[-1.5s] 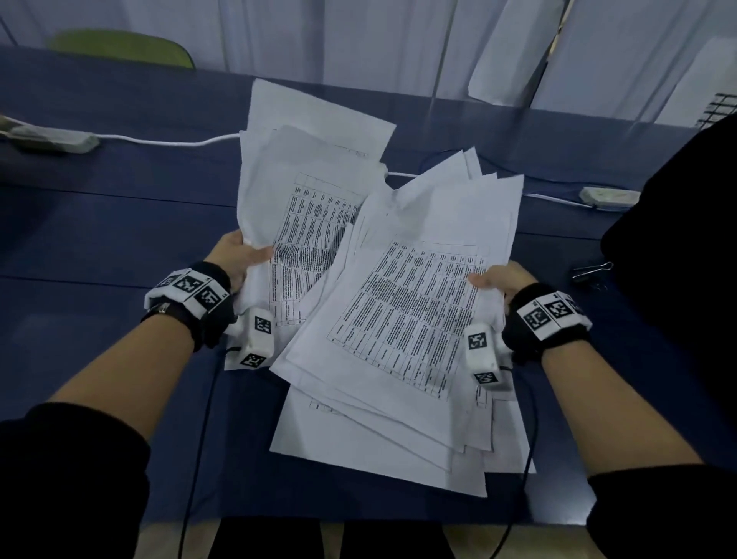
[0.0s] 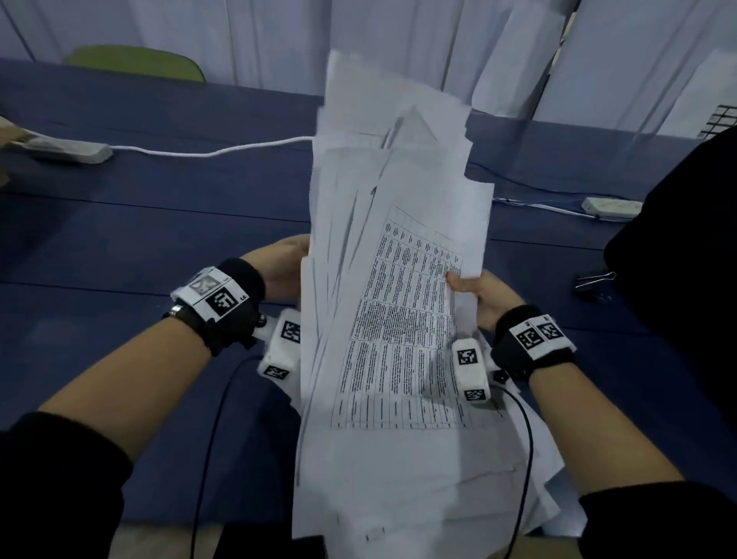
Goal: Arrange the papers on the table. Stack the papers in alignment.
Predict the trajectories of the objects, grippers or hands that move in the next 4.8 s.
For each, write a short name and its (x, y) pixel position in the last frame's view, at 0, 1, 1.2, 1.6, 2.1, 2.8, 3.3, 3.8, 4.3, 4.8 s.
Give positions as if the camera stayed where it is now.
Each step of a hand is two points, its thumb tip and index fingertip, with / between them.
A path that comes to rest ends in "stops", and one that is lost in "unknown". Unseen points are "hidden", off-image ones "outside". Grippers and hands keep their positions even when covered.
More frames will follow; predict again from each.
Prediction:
stack of printed white papers: (397, 311) (407, 313) (410, 303) (418, 297) (399, 170) (421, 138) (434, 130) (425, 153) (396, 307) (384, 308)
left hand: (339, 269)/(348, 270) (321, 285)/(350, 257) (330, 263)/(348, 256) (362, 235)/(369, 221) (318, 76)/(311, 43) (373, 80)/(301, 47) (360, 31)/outside (392, 122)/(360, 81) (348, 242)/(331, 239) (337, 256)/(314, 241)
right hand: (437, 278)/(435, 268) (465, 268)/(465, 260) (473, 264)/(463, 252) (486, 237)/(492, 223) (464, 150)/(471, 146) (480, 112)/(510, 96) (501, 130)/(515, 142) (463, 117)/(502, 117) (421, 254)/(439, 246) (427, 262)/(435, 225)

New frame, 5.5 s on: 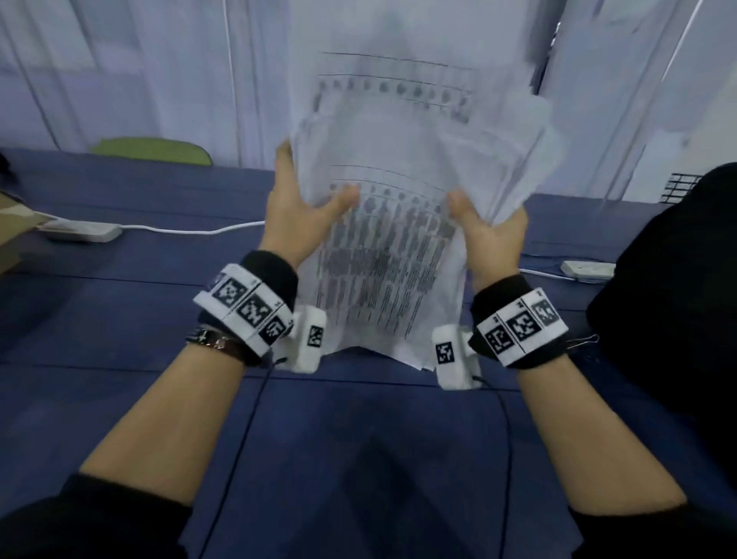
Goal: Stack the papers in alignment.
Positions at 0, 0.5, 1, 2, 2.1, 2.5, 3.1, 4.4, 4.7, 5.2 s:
stack of printed white papers: (391, 207) (379, 217) (384, 206) (380, 234) (376, 241) (363, 255) (399, 241) (377, 288) (374, 353) (376, 421)
left hand: (358, 183)/(297, 138) (336, 174)/(269, 123) (338, 140)/(270, 103) (353, 199)/(320, 154) (353, 203)/(315, 153) (335, 191)/(330, 183) (300, 252)/(241, 200) (297, 266)/(283, 250) (244, 311)/(224, 287) (240, 405)/(200, 368)
right hand: (448, 190)/(473, 175) (456, 172)/(450, 157) (432, 152)/(460, 136) (462, 113)/(467, 126) (499, 96)/(495, 126) (453, 143)/(452, 149) (505, 213)/(517, 214) (475, 270)/(490, 271) (518, 336)/(529, 325) (560, 437)/(550, 389)

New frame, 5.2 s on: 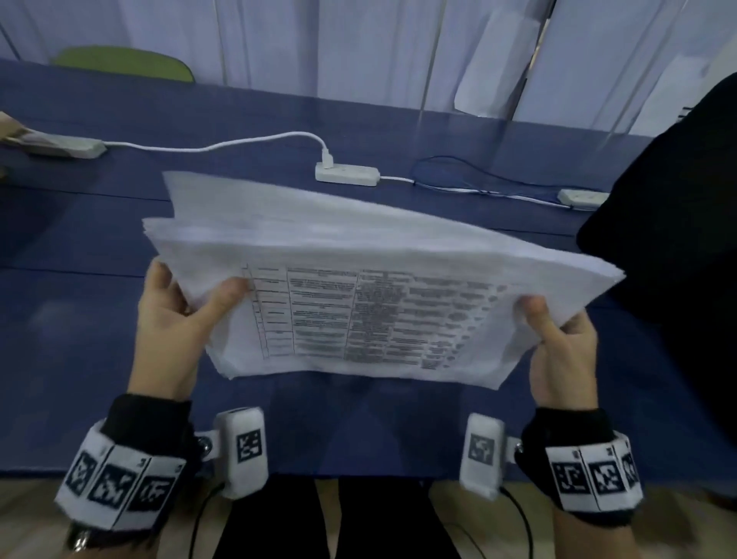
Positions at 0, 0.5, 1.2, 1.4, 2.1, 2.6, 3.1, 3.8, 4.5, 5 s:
stack of printed white papers: (378, 294) (370, 300) (378, 312) (382, 316) (385, 312) (391, 299) (397, 307) (396, 306) (419, 278) (419, 264)
left hand: (251, 281)/(212, 246) (237, 211)/(187, 169) (177, 166)/(178, 186) (167, 206)/(157, 205) (285, 271)/(268, 249) (275, 286)/(273, 252) (286, 300)/(268, 239) (267, 315)/(227, 297) (275, 289)/(272, 254) (303, 304)/(298, 287)
right hand: (541, 298)/(536, 274) (536, 307)/(538, 282) (565, 305)/(541, 291) (571, 304)/(544, 287) (530, 299)/(516, 273) (512, 302)/(527, 267) (528, 318)/(530, 290) (552, 296)/(536, 284) (582, 263)/(563, 252) (563, 264)/(560, 254)

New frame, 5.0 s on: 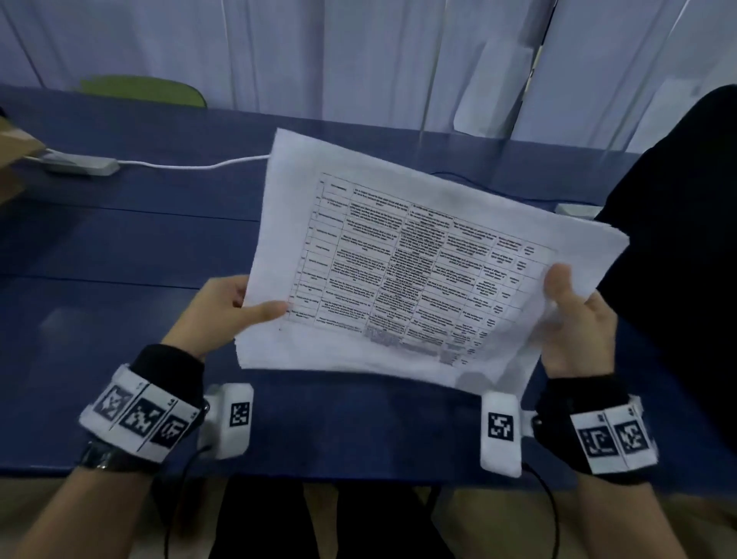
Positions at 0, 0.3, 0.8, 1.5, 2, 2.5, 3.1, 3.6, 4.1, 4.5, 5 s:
stack of printed white papers: (412, 267) (394, 302) (382, 294) (381, 299) (378, 295) (388, 268) (404, 228) (395, 216) (389, 222) stops
left hand: (300, 306)/(296, 291) (283, 281)/(266, 238) (256, 247)/(245, 202) (264, 262)/(272, 242) (265, 243)/(272, 229) (323, 204)/(297, 205) (356, 148)/(353, 132) (311, 54)/(324, 107) (228, 11)/(329, 32) (332, 150)/(334, 138) (324, 148)/(336, 135)
right hand: (552, 267)/(549, 257) (535, 283)/(539, 276) (538, 267)/(528, 246) (569, 230)/(563, 262) (508, 271)/(516, 236) (439, 213)/(466, 241) (498, 215)/(481, 208) (500, 163)/(480, 157) (504, 151)/(477, 149) (498, 139)/(469, 143) (535, 80)/(484, 101)

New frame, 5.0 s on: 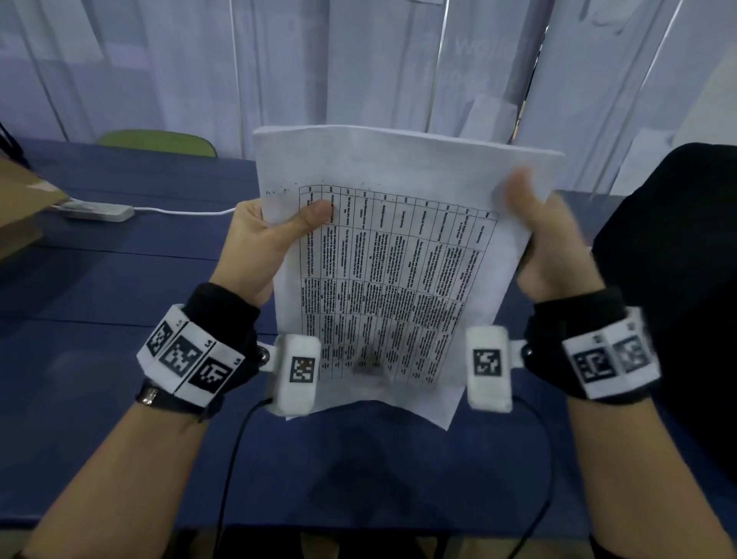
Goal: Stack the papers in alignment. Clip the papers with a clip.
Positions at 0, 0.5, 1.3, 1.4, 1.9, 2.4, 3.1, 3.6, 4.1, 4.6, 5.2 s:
stack of printed white papers: (386, 271) (382, 260) (379, 260) (380, 252) (373, 244) (367, 258) (368, 250) (368, 253) (366, 256) (361, 253) (357, 255)
black binder clip: (555, 314) (555, 314) (555, 314) (555, 314) (555, 314) (555, 314) (544, 318) (510, 333) (485, 274) (538, 160) (488, 186)
left hand: (331, 207)/(342, 197) (349, 196)/(343, 185) (339, 189)/(342, 188) (338, 180)/(338, 176) (334, 188)/(325, 177) (330, 208)/(324, 191) (329, 207)/(331, 190) (333, 206)/(329, 191) (328, 205)/(329, 191) (324, 202)/(320, 189) (327, 200)/(319, 189)
right hand: (512, 156)/(470, 169) (441, 235)/(443, 237) (428, 238)/(439, 229) (428, 230)/(443, 226) (418, 237)/(432, 225) (450, 337)/(442, 306) (550, 312)/(562, 309) (514, 323)/(523, 324) (508, 281)/(508, 277) (550, 176)/(558, 188) (483, 212)/(508, 210)

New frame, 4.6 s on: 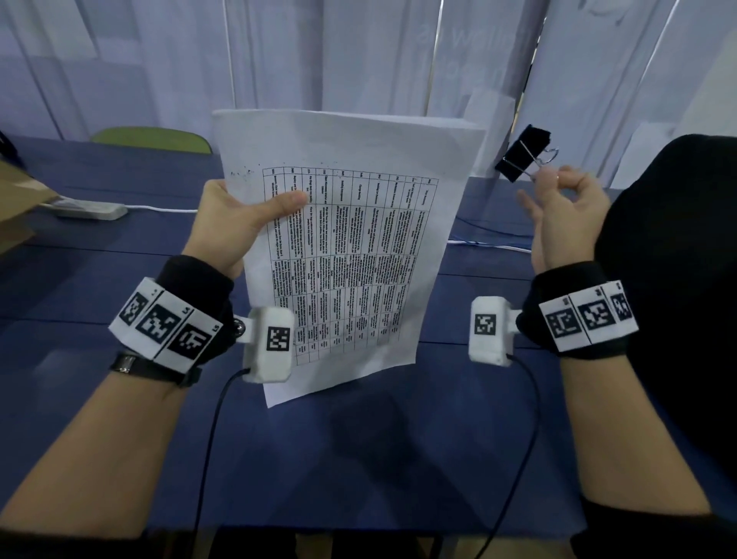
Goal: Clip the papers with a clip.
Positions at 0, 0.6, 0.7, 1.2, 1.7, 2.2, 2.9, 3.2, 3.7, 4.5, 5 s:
black binder clip: (523, 153) (460, 181) (395, 213) (340, 227) (366, 180) (378, 115) (380, 146) (382, 150) (371, 145) (373, 144) (353, 100)
left hand: (307, 198)/(301, 186) (310, 196)/(300, 186) (314, 198)/(304, 187) (325, 201)/(314, 197) (325, 200)/(318, 191) (329, 210)/(320, 200) (322, 210)/(321, 198) (332, 212)/(327, 195) (328, 208)/(329, 198) (294, 173)/(318, 194) (281, 91)/(270, 119)
right hand: (540, 170)/(547, 183) (467, 208)/(491, 205) (402, 242)/(419, 231) (338, 253)/(376, 214) (366, 193)/(400, 136) (389, 79)/(389, 66) (369, 206)/(386, 73) (365, 212)/(385, 73) (356, 179)/(370, 132) (447, 174)/(460, 170) (410, 289)/(402, 290)

